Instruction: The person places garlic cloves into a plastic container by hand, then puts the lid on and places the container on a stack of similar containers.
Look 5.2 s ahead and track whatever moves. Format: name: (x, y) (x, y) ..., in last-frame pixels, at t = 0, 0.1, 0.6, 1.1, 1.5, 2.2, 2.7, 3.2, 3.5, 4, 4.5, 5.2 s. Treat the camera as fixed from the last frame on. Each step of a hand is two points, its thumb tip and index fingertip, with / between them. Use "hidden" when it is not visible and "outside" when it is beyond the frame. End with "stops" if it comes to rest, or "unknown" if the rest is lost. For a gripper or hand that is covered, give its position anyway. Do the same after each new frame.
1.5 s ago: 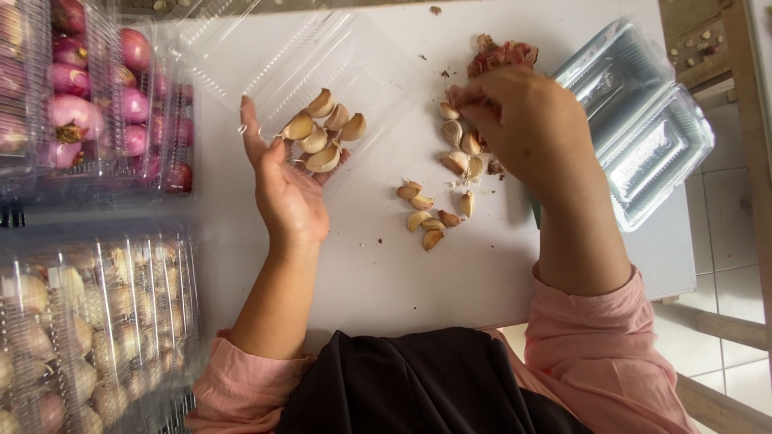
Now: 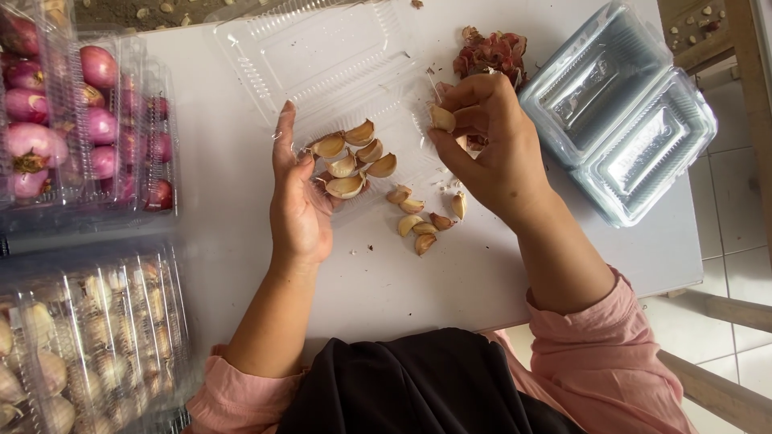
clear plastic clamshell container: (335, 108) (336, 108) (335, 107) (335, 104) (334, 104) (282, 92) (282, 94) (297, 97) (290, 94) (300, 98) (324, 103) (355, 111)
plump tan garlic clove: (443, 118) (434, 121) (405, 145) (411, 147) (407, 150) (364, 112) (363, 111) (381, 124) (374, 118) (378, 124) (397, 140) (419, 170)
small pale garlic clove: (460, 205) (460, 205) (460, 205) (460, 205) (460, 205) (459, 200) (458, 197) (461, 127) (431, 192) (437, 186) stops
tan garlic clove: (457, 142) (457, 142) (457, 142) (457, 142) (457, 142) (457, 142) (457, 142) (457, 142) (457, 142) (455, 148) (452, 123) (413, 140)
left hand: (310, 162)/(290, 104) (312, 162)/(292, 104) (310, 161)/(290, 103) (309, 161)/(290, 104) (309, 159)/(290, 104) (266, 152)/(227, 106) (267, 153)/(226, 107) (273, 151)/(239, 111) (269, 151)/(234, 113) (273, 152)/(240, 111) (296, 156)/(271, 107) (319, 160)/(312, 106)
right hand: (437, 133)/(451, 105) (435, 131)/(437, 113) (428, 137)/(405, 141) (427, 141)/(413, 135) (424, 142)/(410, 138) (400, 194)/(393, 190) (452, 206)/(469, 189) (466, 139)/(467, 125) (434, 180)/(440, 172) (438, 160)/(455, 144) (463, 131)/(455, 116) (419, 147)/(416, 132)

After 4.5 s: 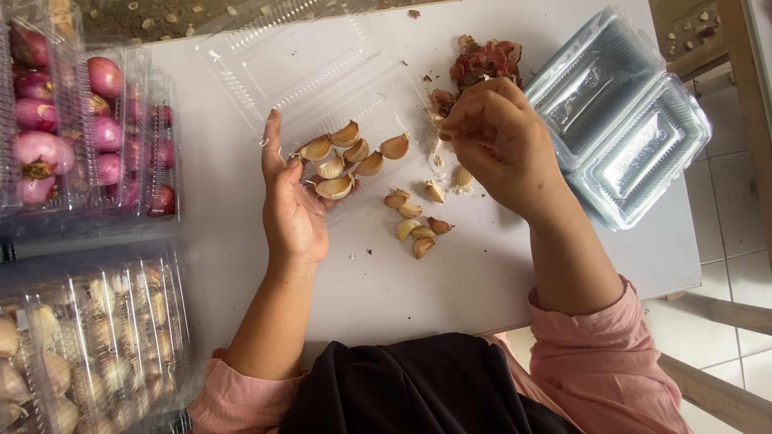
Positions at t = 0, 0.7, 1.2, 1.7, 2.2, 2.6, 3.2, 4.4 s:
clear plastic clamshell container: (323, 111) (354, 119) (319, 107) (292, 102) (302, 104) (337, 114) (359, 118) (291, 104)
plump tan garlic clove: (394, 147) (417, 176) (391, 146) (374, 129) (380, 136) (404, 159) (418, 177) (374, 128)
tan garlic clove: (448, 130) (409, 147) (376, 126) (355, 112) (362, 118) (392, 139) (408, 155) (354, 115)
whitish garlic clove: (432, 142) (432, 142) (432, 142) (432, 139) (466, 112) (435, 116) (413, 135) (348, 96)
left hand: (296, 162)/(273, 115) (318, 167)/(312, 114) (294, 162)/(270, 111) (268, 157)/(234, 120) (283, 162)/(253, 114) (308, 166)/(291, 113) (321, 166)/(309, 120) (276, 161)/(244, 110)
right hand: (459, 138)/(450, 124) (415, 154)/(413, 139) (469, 96)/(460, 92) (427, 152)/(439, 129) (476, 107)/(458, 96) (452, 120)/(450, 111) (420, 140)/(418, 134) (452, 175)/(438, 167)

